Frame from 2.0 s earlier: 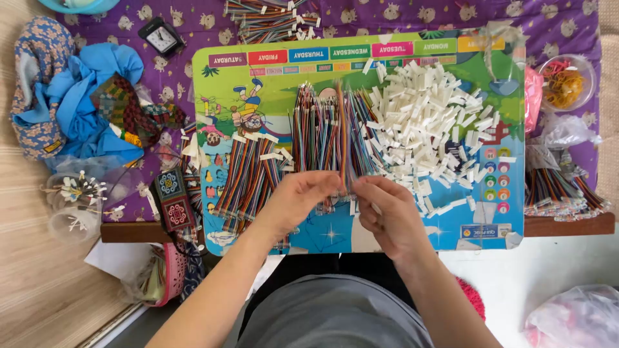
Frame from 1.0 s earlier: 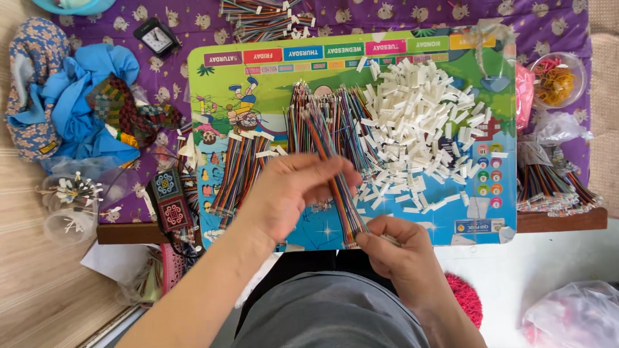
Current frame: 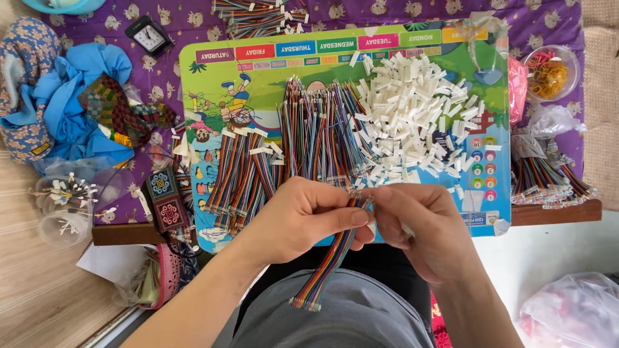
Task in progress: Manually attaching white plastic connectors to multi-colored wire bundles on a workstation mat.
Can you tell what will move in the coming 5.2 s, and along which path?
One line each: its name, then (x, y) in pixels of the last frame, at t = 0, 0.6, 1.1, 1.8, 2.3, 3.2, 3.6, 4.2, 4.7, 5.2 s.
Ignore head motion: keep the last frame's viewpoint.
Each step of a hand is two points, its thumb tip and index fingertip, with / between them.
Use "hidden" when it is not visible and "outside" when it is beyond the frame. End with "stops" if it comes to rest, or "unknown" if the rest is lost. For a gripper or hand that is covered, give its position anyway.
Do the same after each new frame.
multi-colored wire bundle: (334, 253) (336, 269) (337, 274) (333, 296) (312, 273) (306, 293) (296, 289) (292, 283) (294, 281) (297, 273)
handful of white plastic connectors: (406, 230) hidden hidden (411, 237) (389, 241) (375, 273) (398, 285) (407, 284) (394, 255) (388, 254)
left hand: (370, 216)/(365, 238) (368, 230)/(349, 249) (373, 236)/(373, 246) (374, 253)/(369, 259) (351, 230)/(355, 233) (349, 266)/(355, 273) (350, 280)/(344, 288) (352, 278)/(337, 291) (348, 276)/(334, 286) (346, 266)/(329, 280)
right hand: (377, 190)/(380, 219) (367, 195)/(387, 234) (371, 200)/(364, 213) (357, 215)/(354, 213) (385, 222)/(357, 197) (360, 246)/(350, 237) (366, 261)/(356, 252) (367, 262)/(355, 250) (366, 259)/(354, 246) (353, 249)/(351, 244)

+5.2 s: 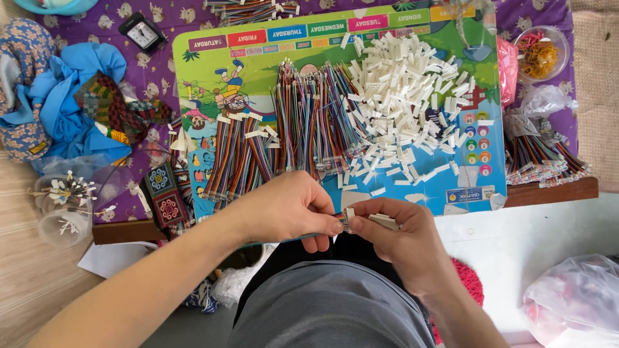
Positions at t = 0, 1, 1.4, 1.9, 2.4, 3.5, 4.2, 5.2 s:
multi-colored wire bundle: (295, 235) (318, 210) (308, 201) (227, 158) stops
multi-colored wire bundle: hidden hidden hidden hidden (325, 148) (329, 162) (333, 232) (321, 239)
handful of white plastic connectors: (385, 221) (383, 216) (367, 208) hidden hidden (379, 234) hidden (400, 220)
white plastic connector: (349, 217) (351, 208) (335, 200) (251, 131) stops
left hand: (343, 230)/(327, 245) (336, 220)/(315, 230) (328, 212)/(317, 224) (314, 183)/(293, 194) (324, 185)/(340, 191) (345, 164)/(353, 172) (367, 206)/(367, 215) (360, 213)/(366, 213)
right hand: (350, 218)/(348, 215) (353, 212)/(350, 206) (339, 204)/(338, 201) (348, 185)/(339, 191) (332, 207)/(316, 214) (336, 226)/(325, 236) (373, 170)/(367, 193) (379, 177)/(388, 220)

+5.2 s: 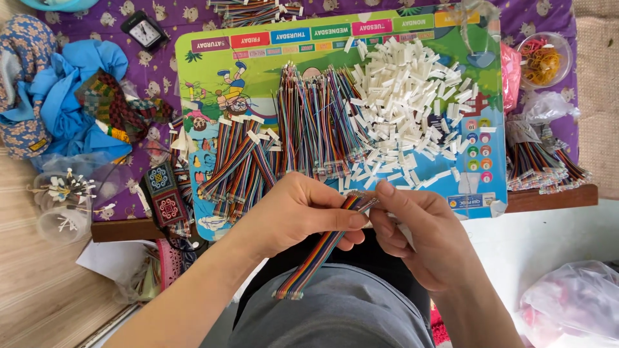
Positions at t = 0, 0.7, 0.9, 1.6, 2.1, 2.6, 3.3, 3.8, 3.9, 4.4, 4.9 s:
multi-colored wire bundle: (322, 247) (317, 248) (319, 249) (324, 243) (307, 216) (316, 242) (299, 240) (298, 236) (300, 236) (298, 231) (304, 236)
handful of white plastic connectors: (402, 230) (408, 234) (405, 233) (393, 220) (386, 213) (389, 244) (410, 239) (407, 228) (406, 228) (404, 225) (393, 231)
left hand: (362, 222)/(368, 222) (365, 223)/(370, 225) (364, 225)/(370, 229) (366, 209)/(373, 227) (350, 193)/(351, 205) (360, 236)/(360, 246) (352, 240)/(345, 252) (352, 236)/(341, 247) stops
right hand: (381, 186)/(390, 230) (388, 190)/(377, 222) (381, 191)/(394, 236) (372, 183)/(358, 189) (381, 190)/(361, 174) (367, 218)/(352, 218) (373, 231)/(360, 220) (373, 228)/(359, 215) (371, 229)/(358, 215) (367, 229)/(360, 217) (355, 230)/(353, 220)

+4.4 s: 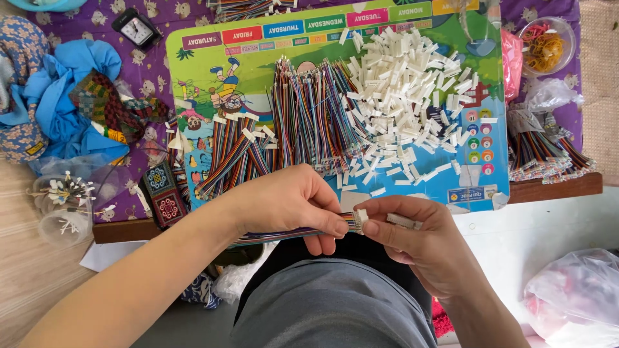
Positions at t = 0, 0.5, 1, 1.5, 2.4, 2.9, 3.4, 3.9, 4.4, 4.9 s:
multi-colored wire bundle: (290, 233) (297, 237) (329, 226) (318, 212) (228, 174) stops
multi-colored wire bundle: hidden hidden hidden hidden (329, 135) (344, 154) (328, 181) (338, 228) (339, 240) (337, 242)
handful of white plastic connectors: (402, 221) (391, 228) (389, 232) (369, 216) (369, 216) (377, 229) (385, 243) (416, 193) (410, 226) (408, 227)
white plastic connector: (361, 219) (356, 223) (355, 229) (339, 211) (223, 133) stops
left hand: (347, 233)/(337, 242) (347, 233)/(335, 245) (342, 233)/(321, 251) (330, 216)/(306, 228) (336, 162)/(346, 169) (363, 197)/(373, 195) (312, 123)/(328, 126) (377, 200)/(341, 225) (370, 215)/(374, 221) (368, 217)/(369, 226)
right hand: (365, 226)/(357, 214) (353, 227)/(351, 217) (353, 233)/(350, 225) (340, 215)/(336, 209) (340, 183)/(339, 192) (354, 212)/(363, 231) (356, 243)/(347, 252) (367, 183)/(359, 187) (376, 180)/(385, 209) (388, 178)/(400, 216)

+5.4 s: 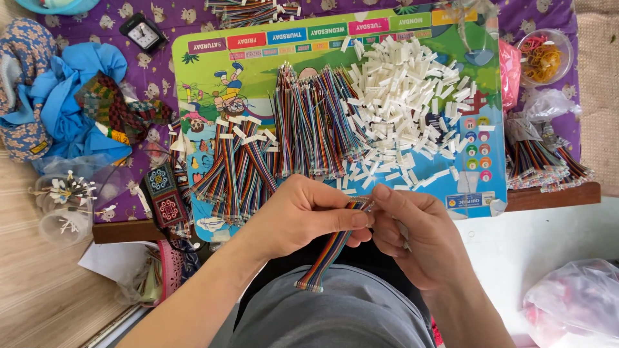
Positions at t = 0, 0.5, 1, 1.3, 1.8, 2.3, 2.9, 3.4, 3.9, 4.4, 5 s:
multi-colored wire bundle: (334, 246) (329, 249) (326, 247) (328, 228) (321, 233) (317, 227) (317, 239) (316, 240) (299, 241) (298, 236) (297, 232)
handful of white plastic connectors: (403, 236) (397, 234) (400, 213) (396, 216) (390, 221) (385, 225) (385, 225) (393, 243) (393, 228) stops
white plastic connector: hidden hidden hidden hidden hidden hidden (362, 199) (367, 220) (364, 228) stops
left hand: (365, 220)/(363, 229) (360, 222)/(367, 228) (364, 219)/(367, 234) (367, 198)/(369, 213) (361, 208)/(367, 216) (352, 210)/(359, 215) (352, 225)/(355, 232) (355, 229)/(359, 236) (352, 238)/(342, 252) (350, 235)/(340, 248) (350, 234)/(338, 246)
right hand: (379, 189)/(394, 231) (374, 193)/(392, 236) (352, 200)/(349, 206) (372, 182)/(367, 190) (369, 187)/(352, 187) (382, 186)/(369, 181) (370, 202)/(365, 192) (369, 214)/(354, 218) (370, 233)/(360, 224) stops

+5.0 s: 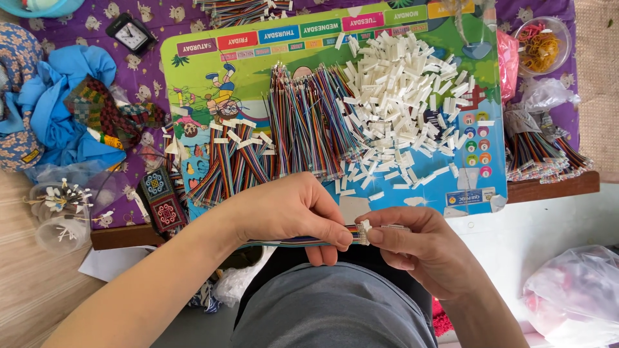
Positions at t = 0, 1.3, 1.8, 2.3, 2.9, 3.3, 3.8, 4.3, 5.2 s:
multi-colored wire bundle: (297, 242) (293, 243) (299, 245) (304, 241) (331, 228) (337, 226) (338, 226) (333, 223) (259, 173)
white plastic connector: (365, 230) (358, 233) (362, 231) (363, 231) (362, 232) (353, 225) (352, 225) (355, 217) (232, 122)
left hand: (352, 244)/(340, 256) (348, 246)/(333, 254) (351, 243)/(338, 254) (351, 241)/(338, 254) (349, 239)/(340, 249) (345, 236)/(334, 250) (340, 231)/(323, 249) (343, 217)/(338, 238) (234, 138)/(224, 120)
right hand: (371, 234)/(361, 225) (366, 233)/(357, 227) (367, 230)/(360, 225) (364, 234)/(360, 229) (366, 232)/(360, 230) (355, 228)/(353, 223) (352, 228)/(349, 225) (357, 220)/(357, 217) (385, 203)/(366, 204)

